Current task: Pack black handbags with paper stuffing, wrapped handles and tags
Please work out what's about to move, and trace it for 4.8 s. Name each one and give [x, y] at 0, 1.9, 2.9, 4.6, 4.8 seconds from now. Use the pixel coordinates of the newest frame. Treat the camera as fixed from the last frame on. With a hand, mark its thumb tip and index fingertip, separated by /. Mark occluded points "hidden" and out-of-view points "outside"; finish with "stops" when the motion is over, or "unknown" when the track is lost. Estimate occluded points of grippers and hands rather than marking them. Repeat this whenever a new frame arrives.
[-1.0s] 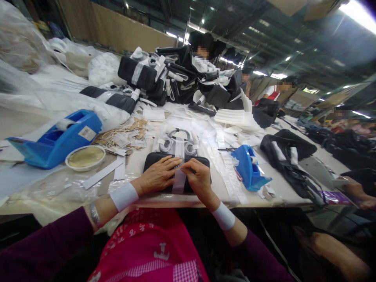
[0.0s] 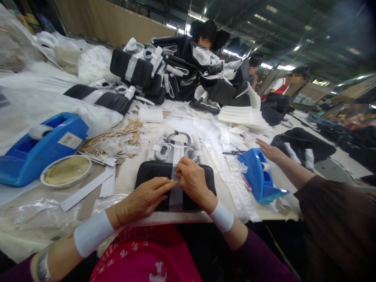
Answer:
black handbag: [175, 180] [175, 180] [175, 180] [177, 174] [179, 172]

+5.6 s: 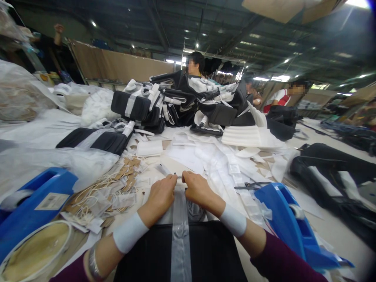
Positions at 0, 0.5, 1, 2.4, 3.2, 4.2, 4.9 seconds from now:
brown hang tag with string: hidden hidden hidden [163, 163] [200, 165] hidden [204, 172]
left hand: [169, 190]/[177, 186] [162, 179]/[170, 177] [161, 153]/[158, 154] [177, 111]/[171, 113] [210, 113]/[203, 115] [181, 185]/[184, 187] [183, 178]/[183, 183]
right hand: [190, 189]/[183, 182] [191, 186]/[180, 182] [190, 171]/[185, 170] [166, 136]/[166, 137] [199, 135]/[205, 135] [189, 181]/[187, 181] [193, 165]/[192, 167]

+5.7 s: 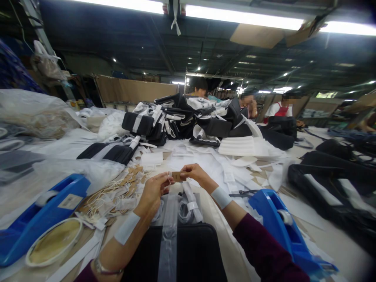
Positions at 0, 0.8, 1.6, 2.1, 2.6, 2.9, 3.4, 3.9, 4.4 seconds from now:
black handbag: [170, 249] [170, 249] [170, 249] [155, 273] outside outside outside [167, 267] [210, 234]
brown hang tag with string: [177, 177] [187, 173] [210, 178] hidden hidden hidden hidden hidden [188, 199]
left hand: [170, 176]/[171, 174] [184, 170]/[187, 169] [175, 189]/[171, 187] [131, 240]/[133, 232] [135, 250]/[143, 240] [130, 259]/[140, 226] [128, 266]/[133, 233] [128, 245]/[128, 221] [212, 229]/[213, 228]
right hand: [181, 177]/[182, 175] [190, 177]/[191, 178] [206, 179]/[207, 180] [207, 224]/[206, 218] [198, 237]/[196, 236] [200, 248]/[193, 233] [203, 244]/[200, 230] [196, 242]/[194, 236] [204, 272]/[204, 242]

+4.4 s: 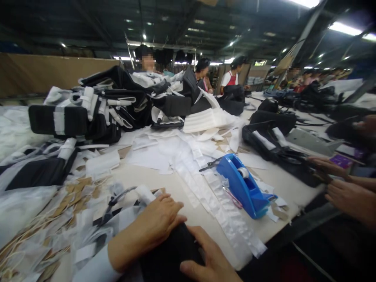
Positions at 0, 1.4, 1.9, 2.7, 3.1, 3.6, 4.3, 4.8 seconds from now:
black handbag: [162, 252] [162, 258] [173, 252] [167, 253] [167, 248] [167, 242] [170, 244] [168, 247]
white foam strip: hidden [227, 130] [215, 217] [213, 239] [209, 240] [197, 239] [192, 223] [184, 218]
left hand: [183, 218]/[186, 215] [191, 240]/[178, 229] [187, 261]/[178, 228] [184, 265]/[174, 229] [183, 268]/[174, 229] [183, 254]/[174, 221] [179, 259]/[185, 206] [183, 264]/[184, 211]
right hand: [180, 268]/[179, 233] [230, 136]/[228, 133] [218, 222]/[211, 212] [205, 237]/[185, 212] [196, 232]/[178, 210] [180, 227]/[163, 215] [200, 233]/[205, 229] [188, 238]/[189, 233]

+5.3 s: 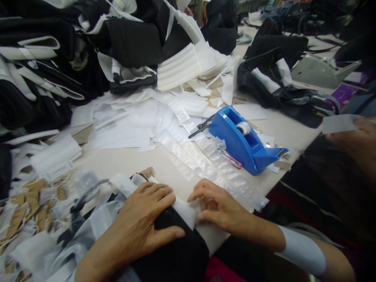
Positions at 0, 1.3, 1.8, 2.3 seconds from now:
black handbag: [159, 249] [144, 265] outside hidden
left hand: [185, 234]/[177, 207] [183, 218]/[171, 218] unknown
right hand: [193, 224]/[186, 208] [197, 211]/[174, 194] unknown

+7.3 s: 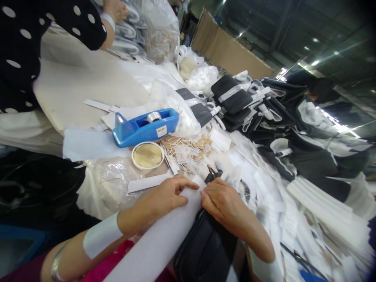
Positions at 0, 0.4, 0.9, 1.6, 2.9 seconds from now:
black handbag: [211, 247] [212, 246] [210, 247] [207, 245] [225, 259]
white foam strip: [162, 235] [169, 227] [167, 224] [182, 194] hidden
left hand: [186, 203]/[201, 188] [201, 193]/[211, 189] [157, 242]/[179, 223] [188, 211]/[182, 213] [205, 206]/[197, 186]
right hand: [202, 192]/[209, 210] [199, 191]/[201, 204] [196, 192]/[201, 202] [196, 186]/[196, 194] [307, 279]/[280, 257]

